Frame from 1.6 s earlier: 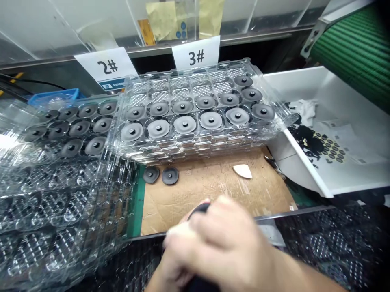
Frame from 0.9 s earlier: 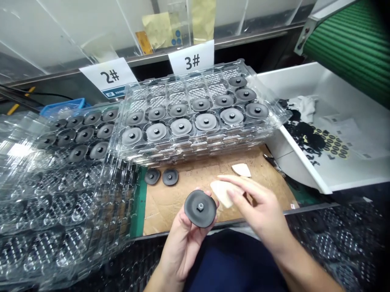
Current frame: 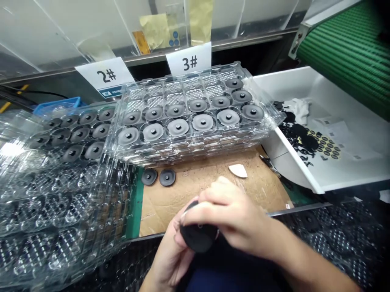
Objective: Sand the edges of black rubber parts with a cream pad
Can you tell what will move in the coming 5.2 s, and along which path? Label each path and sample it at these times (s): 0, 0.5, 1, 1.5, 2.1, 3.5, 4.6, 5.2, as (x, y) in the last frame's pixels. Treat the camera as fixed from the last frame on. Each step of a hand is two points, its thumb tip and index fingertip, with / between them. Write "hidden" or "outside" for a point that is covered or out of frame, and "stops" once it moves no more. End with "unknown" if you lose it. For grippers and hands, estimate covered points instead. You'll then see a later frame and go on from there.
black rubber part: (199, 227) (188, 223) (190, 206) (200, 223) (227, 239) (241, 263) (339, 220) (324, 215)
cream sanding pad: (196, 189) (204, 184) stops
left hand: (191, 226)/(198, 198) (164, 224)/(185, 202) (181, 216)/(161, 185) (208, 241)/(170, 191) (247, 270)/(209, 191) outside/(224, 218) unknown
right hand: (202, 220)/(186, 224) (204, 179)/(198, 176) (211, 193)/(206, 193) (208, 231)/(204, 223) (248, 259)/(247, 249) (267, 287)/(273, 282) (350, 218)/(349, 217) unknown

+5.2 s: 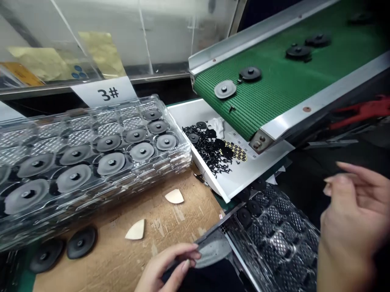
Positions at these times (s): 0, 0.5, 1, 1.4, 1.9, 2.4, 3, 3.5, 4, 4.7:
cream sanding pad: (136, 230) (136, 230) (136, 230) (136, 230) (132, 224) (103, 261) outside (86, 282) (111, 258) (127, 243)
black rubber part: (225, 89) (218, 92) (130, 274) outside outside outside outside outside outside outside

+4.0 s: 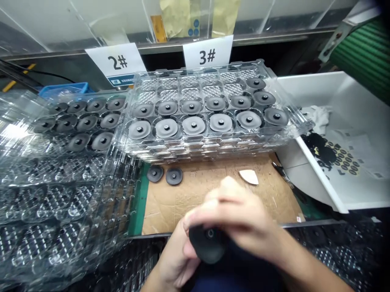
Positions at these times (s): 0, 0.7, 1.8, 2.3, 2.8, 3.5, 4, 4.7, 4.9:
cream sanding pad: (217, 198) (205, 193) (203, 246) (239, 215) (235, 234) (212, 227) (232, 217) (206, 201) (229, 190)
black rubber part: (208, 238) (181, 212) (199, 217) (216, 212) (217, 207) (199, 210) (198, 205) (204, 208) (203, 204)
left hand: (198, 248)/(210, 208) (165, 215)/(176, 193) (202, 220)/(196, 193) (209, 218)/(200, 187) (210, 209)/(204, 185) (194, 213)/(194, 190) (190, 209)/(193, 191) (198, 211)/(196, 189) (197, 209)/(197, 187)
right hand: (211, 224)/(192, 225) (208, 197)/(203, 187) (207, 236)/(191, 229) (247, 228)/(232, 221) (246, 226)/(229, 219) (226, 232)/(210, 230) (231, 211)/(223, 213) (226, 205)/(211, 198) (228, 195)/(218, 185)

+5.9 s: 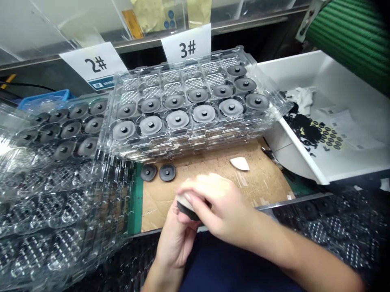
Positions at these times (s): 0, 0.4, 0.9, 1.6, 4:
cream sanding pad: (185, 201) (202, 195) (222, 193) hidden (201, 188)
black rubber part: (189, 208) (196, 208) (197, 212) (195, 211) (201, 212)
left hand: (191, 207)/(188, 184) (185, 217)/(192, 185) (188, 224)/(199, 192) (188, 223)/(189, 187) (190, 222)/(200, 195)
right hand: (189, 204)/(176, 203) (221, 200)/(203, 202) (224, 192)/(218, 188) (205, 197)/(191, 193) (211, 189)/(196, 189)

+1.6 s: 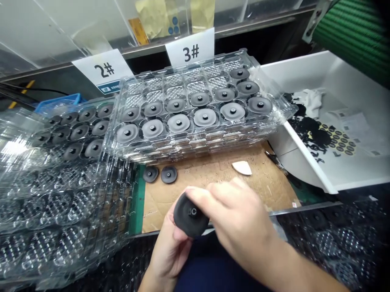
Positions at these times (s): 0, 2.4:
left hand: (183, 227)/(187, 189) (185, 226)/(198, 198)
right hand: (201, 202)/(187, 196) (208, 193)/(193, 192)

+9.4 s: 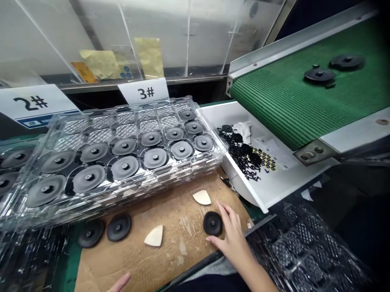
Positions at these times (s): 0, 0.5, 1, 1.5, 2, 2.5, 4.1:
cream sanding pad: (154, 237) (154, 237) (154, 237) (154, 237) (154, 237) (154, 237) (105, 269)
black rubber part: (213, 223) (216, 203) (223, 202) (227, 197) stops
black rubber part: (119, 227) (119, 227) (119, 227) (116, 230) outside outside hidden
right hand: (214, 233)/(218, 203) (227, 205)/(227, 189) (219, 204)/(221, 187) (186, 262)/(178, 259) (126, 272)/outside (144, 246)/(147, 233) (119, 268)/(107, 267)

